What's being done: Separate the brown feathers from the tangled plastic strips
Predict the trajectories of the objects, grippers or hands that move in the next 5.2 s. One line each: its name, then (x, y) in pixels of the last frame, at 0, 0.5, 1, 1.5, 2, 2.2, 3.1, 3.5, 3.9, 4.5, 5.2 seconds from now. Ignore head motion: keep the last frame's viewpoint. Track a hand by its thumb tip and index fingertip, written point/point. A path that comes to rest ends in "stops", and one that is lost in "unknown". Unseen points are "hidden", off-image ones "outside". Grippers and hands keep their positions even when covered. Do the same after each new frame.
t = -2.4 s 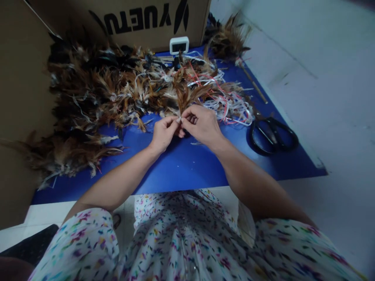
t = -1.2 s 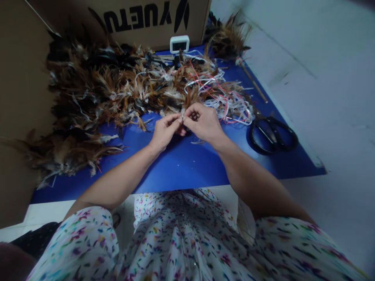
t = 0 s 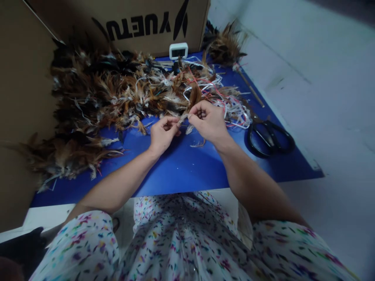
bunch of brown feathers: (180, 105) (175, 100) (166, 96) (182, 103) (181, 104) (181, 104) (180, 103) (184, 99) (143, 70) (130, 85) hidden
left hand: (184, 122)/(178, 122) (177, 116)/(172, 117) (167, 108)/(163, 115) (181, 118)/(176, 123) (181, 118)/(177, 124) (180, 116)/(176, 123) (180, 116)/(174, 122) (182, 121)/(178, 125) (187, 129)/(185, 135) (190, 133)/(189, 136) (184, 130)/(187, 131)
right hand: (189, 116)/(190, 116) (206, 92)/(209, 101) (196, 105)/(203, 107) (175, 118)/(183, 123) (176, 121)/(183, 122) (177, 121)/(184, 120) (176, 118)/(185, 116) (174, 115)/(183, 118) (139, 94)/(145, 87) (155, 87)/(158, 87) (185, 101)/(194, 105)

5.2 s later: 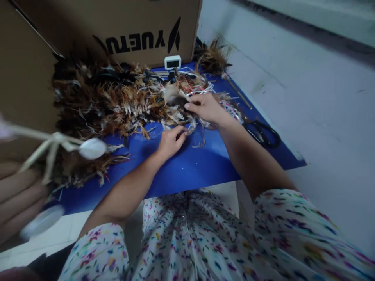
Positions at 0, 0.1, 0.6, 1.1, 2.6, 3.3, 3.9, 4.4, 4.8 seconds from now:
dark gray-brown feather tuft: (177, 98) (177, 101) (183, 111) (179, 115) stops
left hand: (186, 133)/(188, 134) (185, 132)/(187, 133) (187, 134)/(188, 134) (191, 138)/(191, 138) (203, 153)/(205, 153) (185, 138)/(186, 139) (163, 125)/(162, 124) (158, 120)/(159, 122) (162, 118)/(162, 120)
right hand: (185, 107)/(193, 110) (187, 108)/(196, 112) (189, 112)/(198, 116) (189, 104)/(189, 105) (179, 119)/(177, 120) (192, 126)/(189, 125) (194, 138)/(194, 139) (196, 127)/(194, 128) (196, 123)/(192, 121)

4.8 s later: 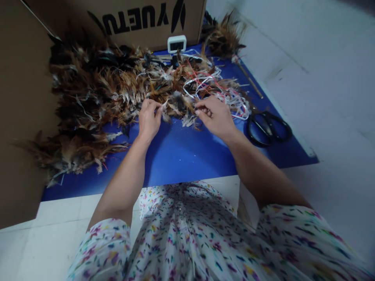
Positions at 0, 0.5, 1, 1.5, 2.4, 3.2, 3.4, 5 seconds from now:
small tan feather tuft: (166, 104) (162, 103) (168, 106) (171, 108) (175, 107) (179, 100) (179, 99) (170, 111)
left hand: (161, 108)/(161, 109) (160, 102)/(158, 101) (164, 106)/(162, 107) (165, 109)/(165, 108) (167, 111)/(169, 113) (179, 111)/(174, 114) (180, 112)/(175, 116) (176, 120)/(178, 118)
right hand: (197, 113)/(193, 111) (190, 118)/(186, 121) (190, 98)/(186, 98) (176, 109)/(175, 110) (183, 105)/(179, 107) (175, 107)/(178, 111) (176, 108)/(180, 111) (168, 112)/(165, 108)

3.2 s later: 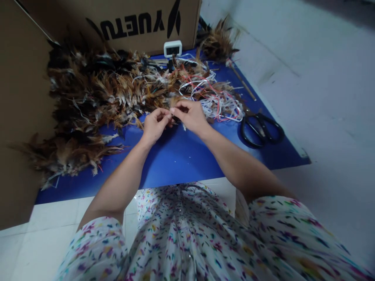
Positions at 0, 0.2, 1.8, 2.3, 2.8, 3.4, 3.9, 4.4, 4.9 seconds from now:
small tan feather tuft: (173, 103) (174, 102) (166, 113) (166, 114) (165, 111) (169, 113) (169, 104) (169, 98) (183, 104)
left hand: (174, 113)/(169, 116) (175, 114)/(171, 118) (171, 122)/(174, 120) (169, 122)/(174, 124) (168, 121)/(171, 121) (164, 115)/(163, 115) (164, 114)/(161, 111) (170, 111)/(164, 108) (180, 118)/(174, 117)
right hand: (170, 109)/(173, 113) (171, 110)/(176, 113) (162, 115)/(160, 110) (125, 192)/(113, 180) (149, 163)/(139, 151) (172, 123)/(175, 123) (182, 113)/(182, 110) (185, 103)/(187, 101) (174, 113)/(183, 117)

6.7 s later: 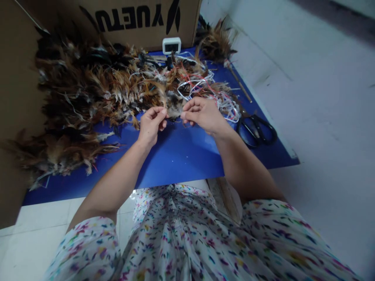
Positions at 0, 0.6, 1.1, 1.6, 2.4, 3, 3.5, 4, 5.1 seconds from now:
small tan feather tuft: (163, 98) (176, 104) (176, 104) (178, 105) (160, 95) (158, 96) (167, 100) (173, 103) (182, 107)
fluffy pale feather: hidden hidden hidden hidden hidden (187, 94) (191, 98) (189, 103) (186, 108)
left hand: (170, 107)/(164, 111) (179, 116)/(173, 119) (178, 116)/(172, 118) (178, 116)/(172, 119) (163, 103)/(158, 110) (165, 106)/(159, 112) (173, 110)/(167, 115) (175, 111)/(170, 115) (175, 114)/(171, 117)
right hand: (177, 114)/(184, 111) (174, 106)/(183, 111) (172, 109)/(182, 113) (172, 113)/(180, 114) (183, 113)/(179, 114) (180, 103)/(187, 103) (177, 104)/(183, 106) (175, 107)/(179, 110) (175, 102)/(181, 111)

